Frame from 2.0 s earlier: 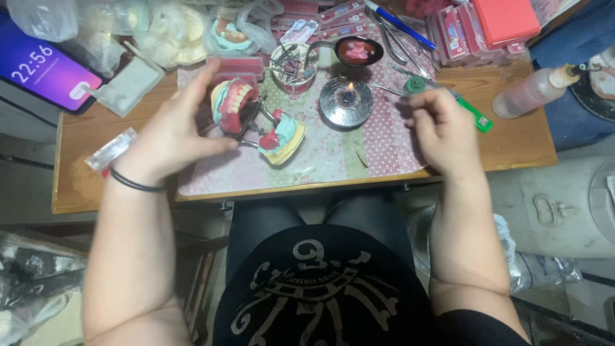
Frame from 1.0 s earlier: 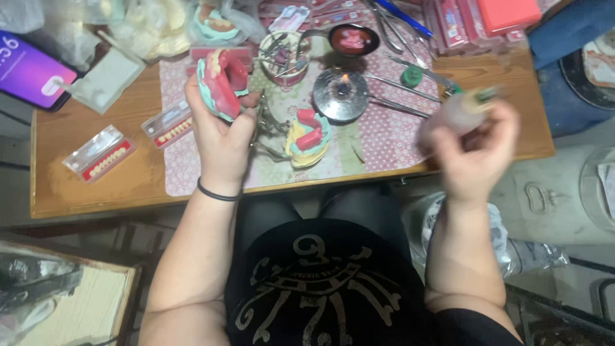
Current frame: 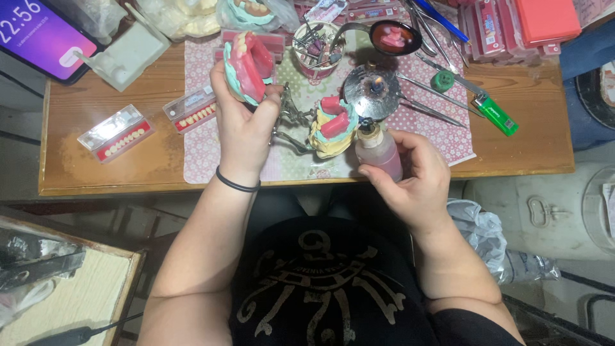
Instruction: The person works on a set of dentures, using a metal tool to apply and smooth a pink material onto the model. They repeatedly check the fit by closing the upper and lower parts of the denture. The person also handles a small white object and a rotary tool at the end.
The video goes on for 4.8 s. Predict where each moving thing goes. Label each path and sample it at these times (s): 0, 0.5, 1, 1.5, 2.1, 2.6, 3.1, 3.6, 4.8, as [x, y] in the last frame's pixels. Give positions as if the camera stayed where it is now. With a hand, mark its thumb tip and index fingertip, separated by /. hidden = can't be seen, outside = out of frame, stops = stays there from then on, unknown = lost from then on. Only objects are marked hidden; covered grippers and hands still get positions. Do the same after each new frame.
denture models on hinged metal articulator: [277, 102] [275, 103] [279, 106] [284, 106] [288, 110] stops
plastic squeeze bottle with pink liquid: [379, 154] [561, 116] [575, 115] stops
flat metal wax knife: [454, 75] [454, 75] [454, 75] [446, 72] [423, 110] [389, 165] [379, 167] stops
left hand: [272, 94]/[239, 57] [273, 91]/[243, 63] [281, 94]/[249, 58] [286, 98]/[255, 60] [287, 100]/[250, 60] [285, 101]/[249, 60] [286, 102]/[249, 62] [282, 101]/[249, 62] [279, 95]/[254, 62]
right hand: [362, 168]/[389, 138] [547, 124]/[594, 109] [523, 101]/[522, 104] [463, 93]/[465, 75] [502, 113]/[541, 73] [365, 149]/[373, 144] [359, 153]/[374, 155] [357, 151]/[375, 157] [353, 141]/[366, 149]

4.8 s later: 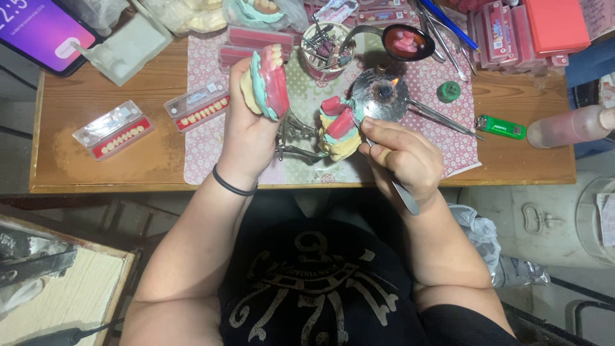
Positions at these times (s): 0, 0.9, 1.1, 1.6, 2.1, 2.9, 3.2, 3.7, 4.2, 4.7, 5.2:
denture models on hinged metal articulator: [296, 113] [306, 120] [312, 124] [246, 97] [267, 101] [298, 110] [306, 116] [322, 110] [314, 107] [310, 112] [309, 109]
flat metal wax knife: [389, 173] [516, 171] [612, 193] outside outside [505, 94] [474, 73] stops
slim metal wax spatula: [443, 119] [443, 119] [443, 119] [443, 119] [443, 119] [443, 119] [439, 116] [484, 93] [474, 75] [469, 75] [406, 144]
left hand: [288, 97]/[264, 62] [306, 101]/[294, 59] [310, 100]/[309, 60] [265, 80]/[266, 80] [282, 97]/[281, 71] [311, 108]/[303, 59] [313, 109]/[306, 66] [322, 114]/[305, 69] [304, 100]/[288, 57] [299, 103]/[286, 59] [297, 111]/[284, 62]
right hand: [363, 147]/[376, 156] [460, 141]/[480, 148] [533, 164]/[551, 173] outside [608, 267]/outside [494, 91]/[478, 90] [465, 114]/[469, 110] [486, 107]/[477, 81] [492, 71]/[477, 64] [492, 74]/[477, 70] [416, 152]/[405, 142]

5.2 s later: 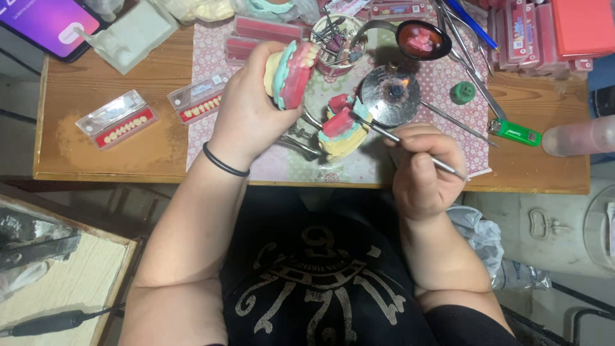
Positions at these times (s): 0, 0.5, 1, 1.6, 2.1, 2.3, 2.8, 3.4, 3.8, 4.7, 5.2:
denture models on hinged metal articulator: [311, 106] [313, 105] [313, 104] [313, 104] [314, 103] [314, 103] [315, 103] [314, 107] [313, 114] [299, 116] [299, 116]
slim metal wax spatula: [411, 147] [501, 104] [485, 78] [408, 144] [416, 149] [415, 153] [411, 152] [499, 84] [508, 96] [429, 117] [443, 135]
left hand: [299, 108]/[287, 55] [302, 105]/[289, 57] [300, 109]/[289, 58] [304, 106]/[288, 59] [304, 107]/[289, 59] [304, 106]/[289, 59] [304, 107]/[289, 57] [300, 111]/[297, 56] [305, 106]/[307, 55] [185, 90]/[189, 81] [221, 130]/[219, 134]
right hand: [421, 157]/[410, 146] [498, 102]/[489, 96] [504, 77]/[490, 72] [414, 159]/[403, 145] [421, 161]/[408, 149] [417, 163]/[406, 152] [415, 164]/[403, 153] [511, 86]/[504, 77] [515, 102]/[505, 92] [406, 123]/[424, 144] [350, 144]/[354, 129]

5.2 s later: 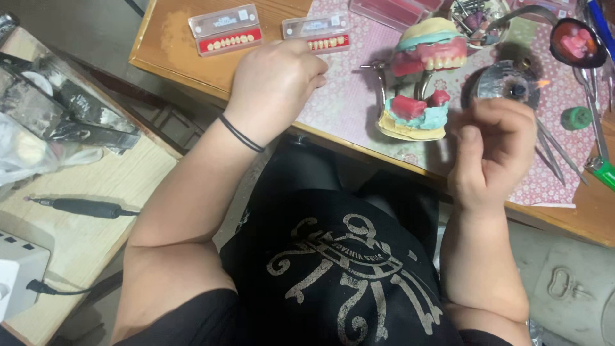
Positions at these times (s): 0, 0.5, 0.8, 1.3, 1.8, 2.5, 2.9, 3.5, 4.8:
denture models on hinged metal articulator: [423, 82] [420, 83] [425, 77] [427, 79] [424, 80] [426, 80] [425, 81] [419, 80] [422, 101]
small white artificial tooth: hidden hidden [434, 108] [440, 105] [430, 100] [442, 101] [442, 101] [449, 112] [449, 112]
left hand: [323, 75]/[317, 79] [389, 98]/[396, 98] [415, 104]/[423, 102] [415, 103]/[422, 101] [401, 106]/[411, 95] [410, 105]/[412, 102] [406, 106]/[409, 107] [398, 98]/[405, 86] [413, 71]/[439, 45]
right hand: [470, 126]/[478, 113] [431, 136]/[447, 92] [429, 137]/[446, 92] [427, 137]/[444, 93] [418, 140]/[438, 95] [417, 141]/[439, 95] [417, 141]/[438, 96] [414, 141]/[442, 94] [404, 159]/[468, 82]

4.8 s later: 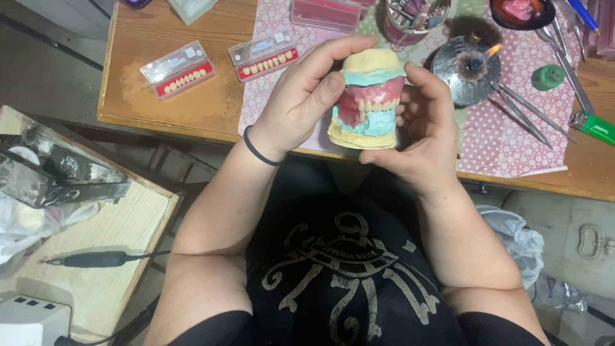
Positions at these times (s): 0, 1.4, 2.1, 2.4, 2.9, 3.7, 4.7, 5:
denture models on hinged metal articulator: [367, 101] [361, 80] [369, 46] [363, 45] [357, 49] [353, 47] [348, 44] [348, 43]
left hand: [340, 78]/[367, 43] [361, 54]/[362, 3] [380, 48]/outside [373, 40]/outside [368, 43]/outside [365, 42]/outside [368, 58]/outside [362, 59]/outside
right hand: [365, 160]/[411, 70] [373, 165]/[396, 94] [395, 39]/[376, 48] [385, 38]/[373, 60] [369, 31]/[371, 65] [367, 44]/[369, 65] [362, 29]/[365, 65] [364, 32]/[367, 56]

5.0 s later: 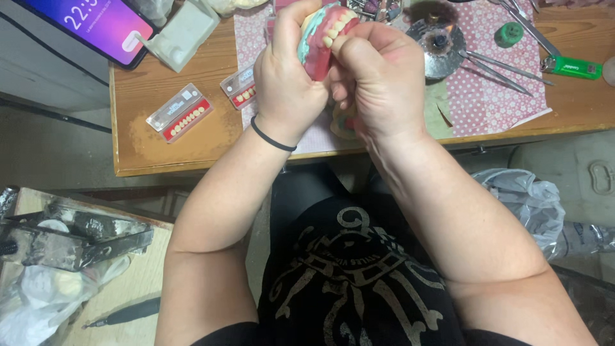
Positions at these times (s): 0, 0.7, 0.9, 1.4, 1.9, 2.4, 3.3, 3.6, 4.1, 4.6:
denture models on hinged metal articulator: [324, 53] [323, 55] [325, 55] [340, 72] [342, 72] [341, 64] [341, 58] [343, 58] [335, 65] [337, 77]
left hand: [339, 63]/[317, 8] [338, 46]/[314, 16] [340, 45]/[322, 8] [328, 57]/[328, 8] [326, 62]/[326, 12] [346, 47]/outside [330, 43]/[322, 26] [330, 43]/[323, 30] [326, 63]/[293, 7] [321, 83]/[322, 41]
right hand: [336, 40]/[343, 59] [341, 42]/[348, 67] [343, 55]/[351, 72] outside outside [403, 55]/outside [355, 40]/outside [355, 41]/outside [355, 43]/[351, 8] [352, 144]/[362, 41]

